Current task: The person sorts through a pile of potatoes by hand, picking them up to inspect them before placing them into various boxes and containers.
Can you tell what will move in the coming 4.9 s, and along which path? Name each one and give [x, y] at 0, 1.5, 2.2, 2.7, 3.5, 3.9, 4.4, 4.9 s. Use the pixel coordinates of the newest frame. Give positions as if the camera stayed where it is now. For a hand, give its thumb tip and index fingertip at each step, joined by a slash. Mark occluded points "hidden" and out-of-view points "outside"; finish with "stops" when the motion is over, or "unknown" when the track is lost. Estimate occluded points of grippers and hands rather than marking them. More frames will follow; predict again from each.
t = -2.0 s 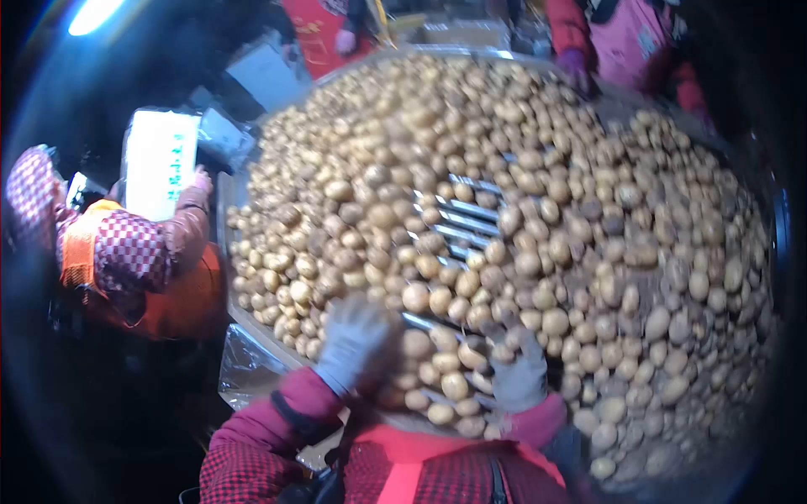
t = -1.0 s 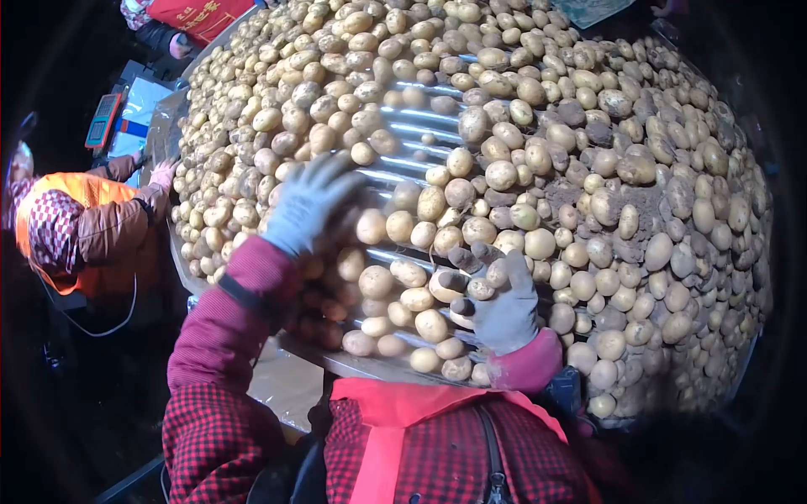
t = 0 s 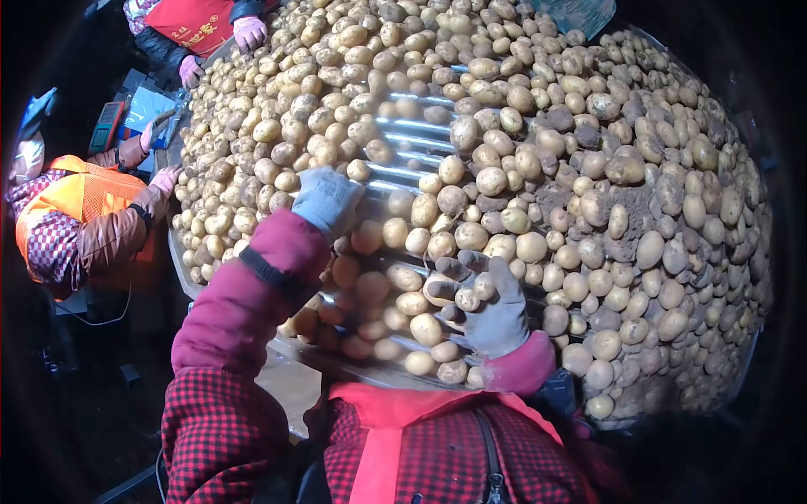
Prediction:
handful of small potatoes: [475, 292] [535, 296] [534, 300] [514, 296] [544, 291] [543, 296] [531, 292] [533, 292]
left hand: [363, 209]/[350, 200] [420, 190]/[442, 163] [436, 187]/[453, 169] [447, 215]/[477, 199] [436, 280]/[457, 241] [331, 242]/[340, 222] [479, 225]/[484, 197] [535, 217]/[554, 199]
right hand: [503, 257]/[462, 260] [567, 264]/[526, 247] [576, 272]/[533, 247] [556, 263]/[507, 245] [590, 275]/[551, 252] [591, 276]/[548, 254] [567, 274]/[525, 264] [564, 279]/[530, 270]

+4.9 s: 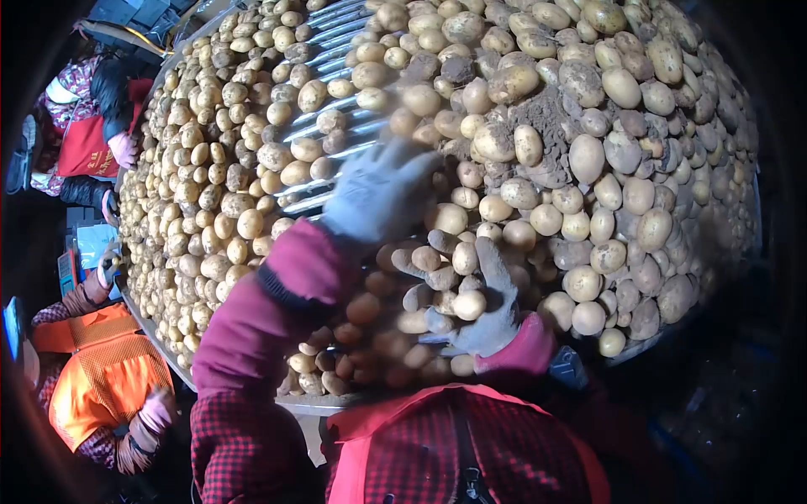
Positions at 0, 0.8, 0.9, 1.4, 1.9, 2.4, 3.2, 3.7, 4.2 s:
handful of small potatoes: [454, 277] [451, 269] [453, 263] [460, 275] [448, 280] [436, 303] [373, 404] [347, 449] hidden
left hand: [428, 191]/[438, 162] [431, 196]/[432, 175] [422, 188]/[418, 173] [377, 241]/[376, 217] [452, 298]/[426, 264] [468, 332]/[410, 282] [380, 425]/[319, 406] [332, 472]/[294, 457] [294, 499]/outside
right hand: [485, 246]/[439, 255] [485, 228]/[434, 232] [487, 234]/[439, 230] [471, 262]/[450, 234] [484, 238]/[434, 235] [500, 254]/[446, 249] [363, 350]/[334, 340] [320, 403]/[303, 401] [274, 479]/[265, 468]

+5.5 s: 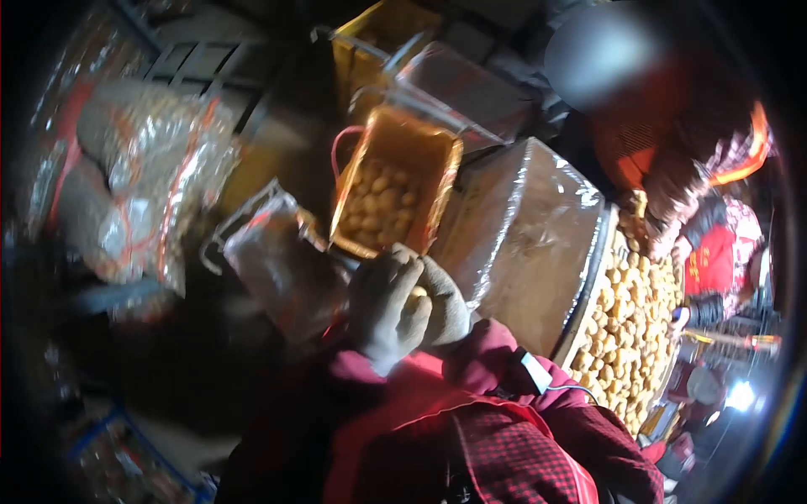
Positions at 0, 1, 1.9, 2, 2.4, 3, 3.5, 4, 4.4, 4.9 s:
left hand: [428, 298]/[419, 264] [564, 275]/[579, 242] [584, 385]/[593, 389] [587, 388]/[594, 390] [586, 384]/[599, 385] [609, 404]/[621, 410] [623, 394]/[628, 398] [631, 375]/[635, 385] [638, 360]/[646, 368] [570, 428]/[588, 423]
right hand: [429, 263]/[399, 255] [576, 328]/[555, 306] [577, 487]/[582, 474] [582, 470]/[587, 458] [578, 443]/[589, 434] [563, 441]/[577, 436] [569, 444]/[582, 440] [573, 446]/[587, 447] [570, 439]/[586, 439] [571, 434]/[586, 435]

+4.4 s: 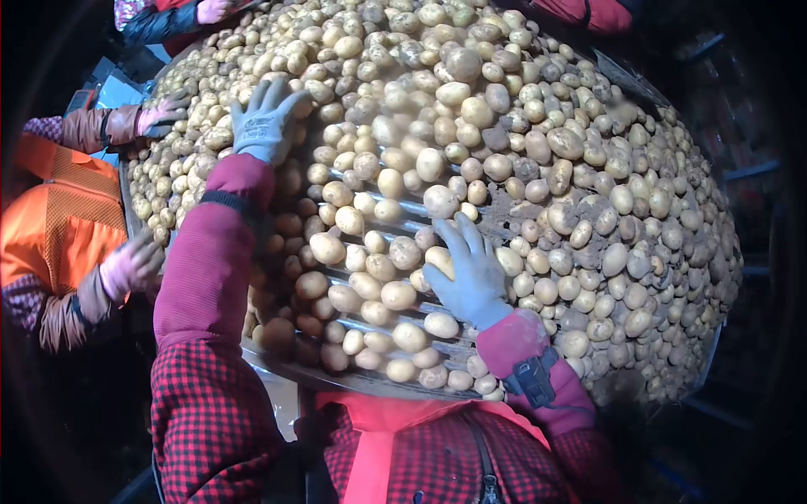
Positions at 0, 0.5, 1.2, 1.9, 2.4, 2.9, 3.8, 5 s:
medium tan potato: hidden hidden hidden hidden hidden hidden [391, 360] [426, 439]
left hand: [292, 124]/[302, 95] [380, 328]/[376, 282] [296, 258]/[301, 230] [437, 393]/[447, 376] [288, 273]/[295, 256] [249, 205]/[251, 172] [379, 344]/[397, 316] [448, 430]/[468, 374]
right hand: [431, 270]/[439, 223] [423, 266]/[434, 217] [456, 341]/[464, 304] [450, 388]/[467, 347] [306, 281]/[305, 232] [448, 308]/[453, 266] [479, 356]/[498, 323] [465, 424]/[472, 385]

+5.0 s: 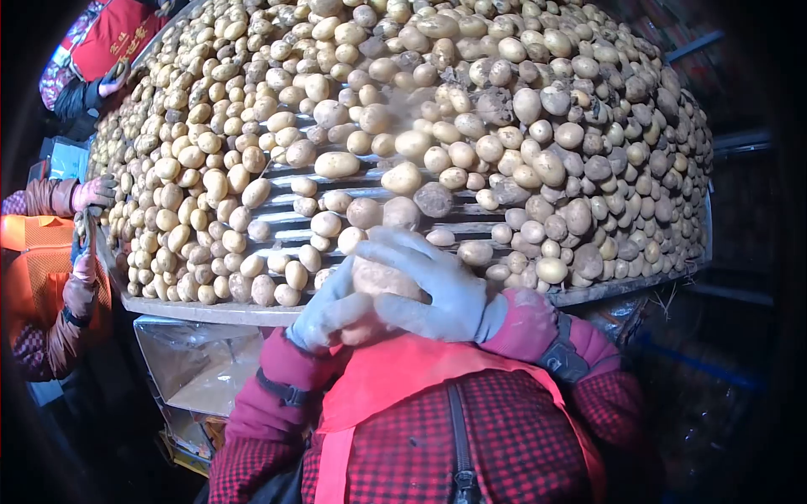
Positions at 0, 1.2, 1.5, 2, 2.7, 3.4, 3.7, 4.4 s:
large brown potato: [385, 277] [310, 277] [266, 364] [260, 433] hidden hidden hidden hidden
medium tan potato: [359, 328] [281, 364] [271, 393] [287, 455] hidden hidden hidden hidden
pale blemished potato: hidden hidden hidden hidden hidden hidden [354, 196] [272, 312]
left hand: [368, 299]/[393, 248] [251, 345]/[254, 303] [274, 391]/[247, 344] [273, 446]/[251, 429] [236, 306]/[214, 282] [389, 238]/[412, 197] [367, 206]/[355, 167] [312, 328]/[246, 281]
right hand: [393, 294]/[379, 238] [321, 245]/[298, 278] [249, 337]/[256, 344] [228, 444]/[241, 437] [343, 285]/[331, 261] [477, 196]/[462, 179] [460, 202]/[438, 190] [280, 333]/[244, 303]

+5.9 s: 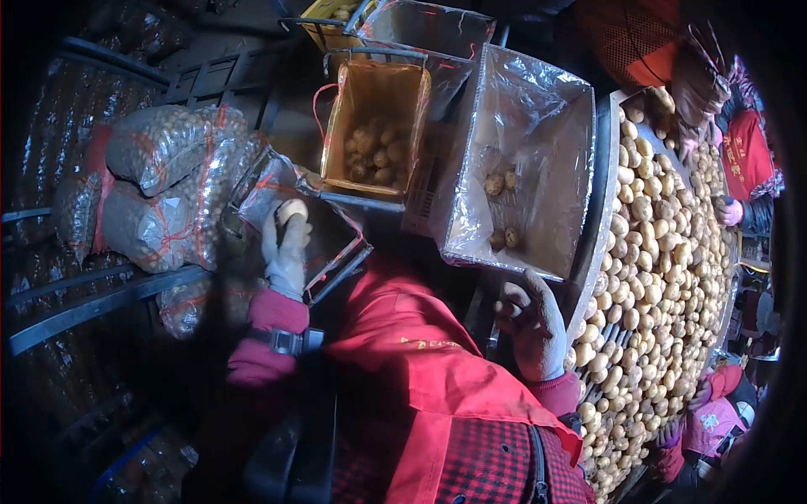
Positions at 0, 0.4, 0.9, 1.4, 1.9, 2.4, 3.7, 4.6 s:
left hand: [300, 218]/[288, 204] [393, 187]/[377, 147] [594, 342]/[628, 339] [589, 364]/[601, 363] [657, 281]/[677, 287] [659, 273]/[677, 278] [646, 402]/[648, 404] [608, 411]/[623, 399]
right hand: [546, 297]/[527, 273] [577, 335]/[569, 307] [580, 444]/[581, 423] [573, 432]/[571, 416] [625, 451]/[632, 446] [684, 376]/[691, 376] [611, 444]/[615, 415] [615, 429]/[630, 423]

